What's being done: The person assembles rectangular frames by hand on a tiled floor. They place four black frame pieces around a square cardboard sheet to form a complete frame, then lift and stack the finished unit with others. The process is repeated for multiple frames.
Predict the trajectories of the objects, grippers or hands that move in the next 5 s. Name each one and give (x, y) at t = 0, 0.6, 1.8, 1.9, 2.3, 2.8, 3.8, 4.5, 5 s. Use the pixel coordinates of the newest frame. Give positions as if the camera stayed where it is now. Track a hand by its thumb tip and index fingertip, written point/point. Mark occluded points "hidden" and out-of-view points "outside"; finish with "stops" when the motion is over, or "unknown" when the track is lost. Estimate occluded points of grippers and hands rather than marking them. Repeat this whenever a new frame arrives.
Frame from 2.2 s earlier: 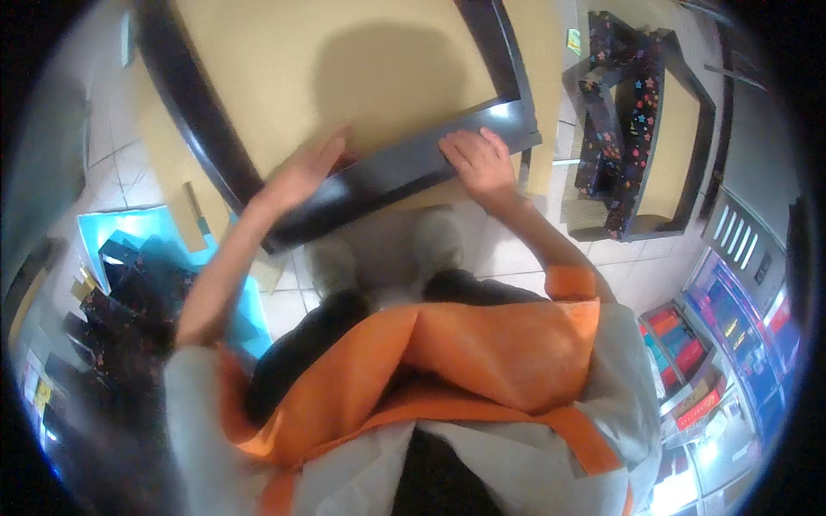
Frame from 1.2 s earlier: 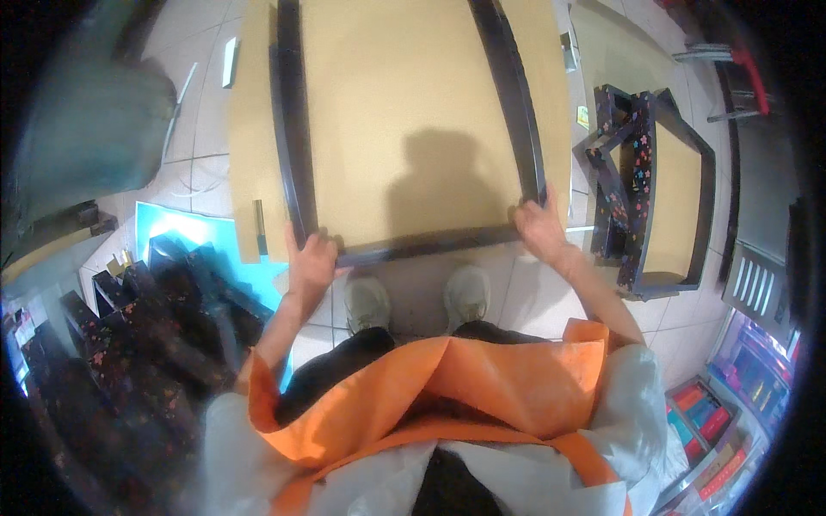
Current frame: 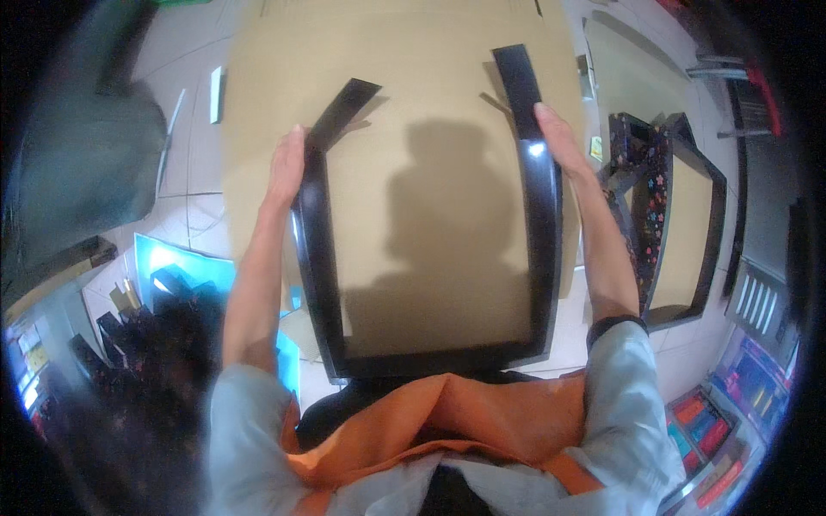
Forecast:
black-rimmed cardboard tray: (430, 226) (429, 236) (429, 242) (427, 241) (426, 240) (425, 242) (423, 251) (420, 246) (416, 234)
left hand: (304, 131)/(310, 134) (320, 135)/(308, 137) (318, 134)/(292, 132) (319, 141)/(293, 134) (310, 141)/(295, 130) (295, 154)/(291, 144) (322, 163)/(325, 139) (292, 168)/(290, 140) (321, 337)/(313, 324)
right hand: (534, 111)/(530, 103) (527, 126)/(521, 123) (526, 117)/(548, 110) (527, 120)/(552, 116) (533, 127)/(548, 120) (535, 131)/(542, 120) (510, 139)/(508, 120) (514, 135)/(514, 110) (529, 321)/(538, 301)

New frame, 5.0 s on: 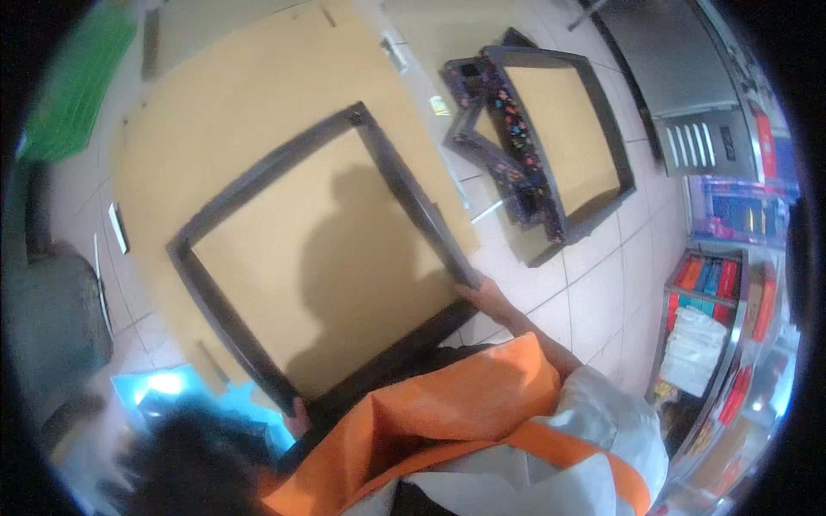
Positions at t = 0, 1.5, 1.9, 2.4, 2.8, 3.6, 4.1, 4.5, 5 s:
black-rimmed cardboard tray: (323, 264) (552, 142) (553, 134) (544, 134) (565, 165) (593, 274) (596, 303) (571, 380) (502, 475)
short stack of floral black trays: (539, 142) (539, 142) (538, 204) (519, 195) (536, 235) (572, 199) (570, 393) (523, 437) (450, 501)
flat brown cardboard sheet: (445, 32) (445, 32) (487, 20) (553, 238) (557, 303) (568, 143) (584, 173) (595, 263) (553, 374)
left hand: (293, 391)/(283, 384) (482, 219)/(476, 212) (487, 198)/(479, 190) (494, 204)/(478, 198) (499, 263)/(479, 249) (553, 173)/(532, 172) (547, 222)/(540, 220) (563, 316)/(558, 312) (522, 418)/(523, 410)
right hand: (459, 288)/(464, 267) (541, 247)/(531, 242) (534, 237)/(537, 235) (512, 278)/(511, 280) (497, 318)/(491, 322) (508, 405)/(498, 405) (506, 407)/(498, 404) (437, 443)/(432, 437) (361, 484)/(362, 480)

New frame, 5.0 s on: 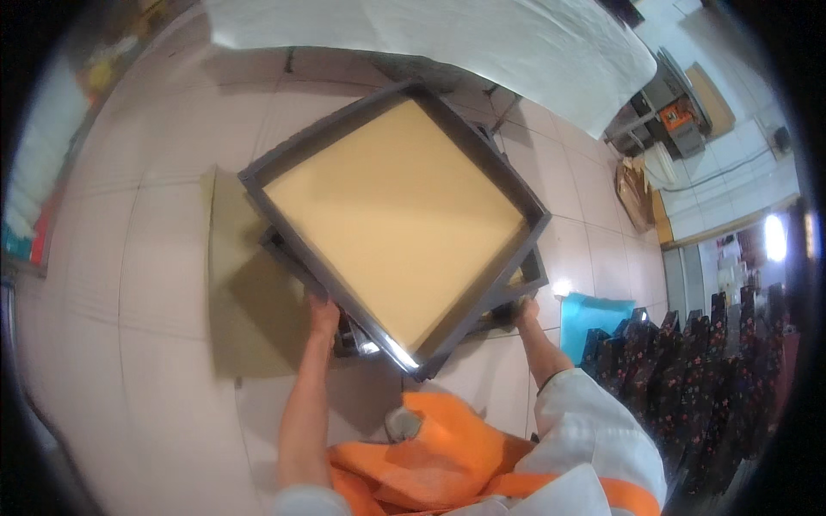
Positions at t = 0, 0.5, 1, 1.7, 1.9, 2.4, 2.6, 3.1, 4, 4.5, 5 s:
black-rimmed cardboard tray: (398, 219) (465, 199) (479, 191) (445, 189) (374, 178) (257, 158) (220, 165) (201, 159) stops
short stack of floral black trays: (497, 294) (524, 295) (505, 292) (489, 288) (424, 272) (315, 235) (273, 238) (285, 228) (305, 202) stops
flat brown cardboard sheet: (252, 303) (305, 236) (321, 211) (286, 221) (222, 232) (133, 236) (107, 241) (358, 198) (375, 196) stops
left hand: (326, 292)/(314, 286) (372, 250)/(359, 248) (398, 220)/(394, 225) (347, 239)/(344, 245) (282, 240)/(284, 238) (179, 259)/(184, 260) (157, 273)/(163, 274) (181, 254)/(183, 254) (218, 416)/(220, 415) outside (733, 357)/(702, 365)
right hand: (524, 291)/(520, 294) (545, 299)/(541, 298) (543, 299)/(537, 299) (523, 281)/(513, 280) (482, 272)/(473, 270) (372, 251)/(367, 253) (340, 249)/(335, 252) (373, 255)/(368, 260) (553, 408)/(543, 406) (612, 498)/(606, 497) outside

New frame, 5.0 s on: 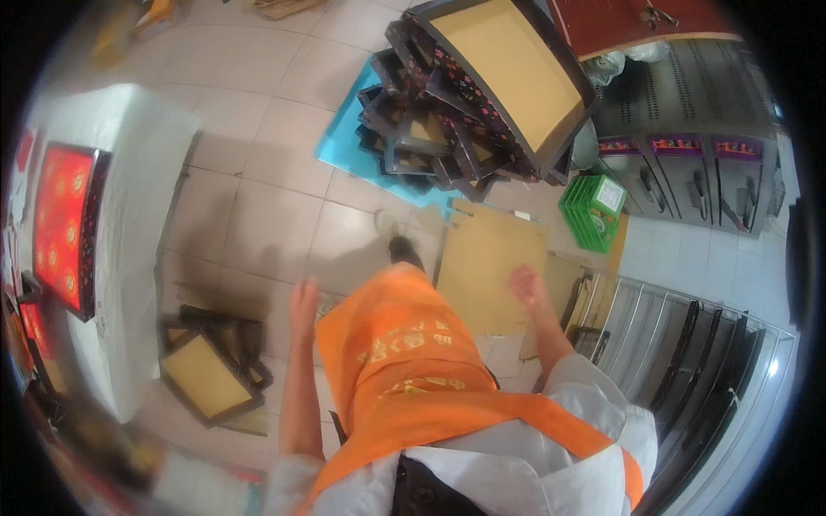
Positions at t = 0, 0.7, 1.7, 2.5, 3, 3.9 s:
tall stack of floral black trays: (497, 84) (476, 77) (253, 280) (217, 419) (204, 419) (210, 384)
left hand: (306, 282)/(307, 280) (407, 137)/(395, 136) (319, 354)/(308, 352) (283, 410)/(285, 413) (278, 407)/(280, 415) (322, 258)/(315, 254)
right hand: (522, 262)/(514, 263) (525, 164)/(518, 169) (380, 195)/(379, 201) (216, 320)/(220, 320) (197, 326)/(202, 322) (518, 200)/(513, 202)

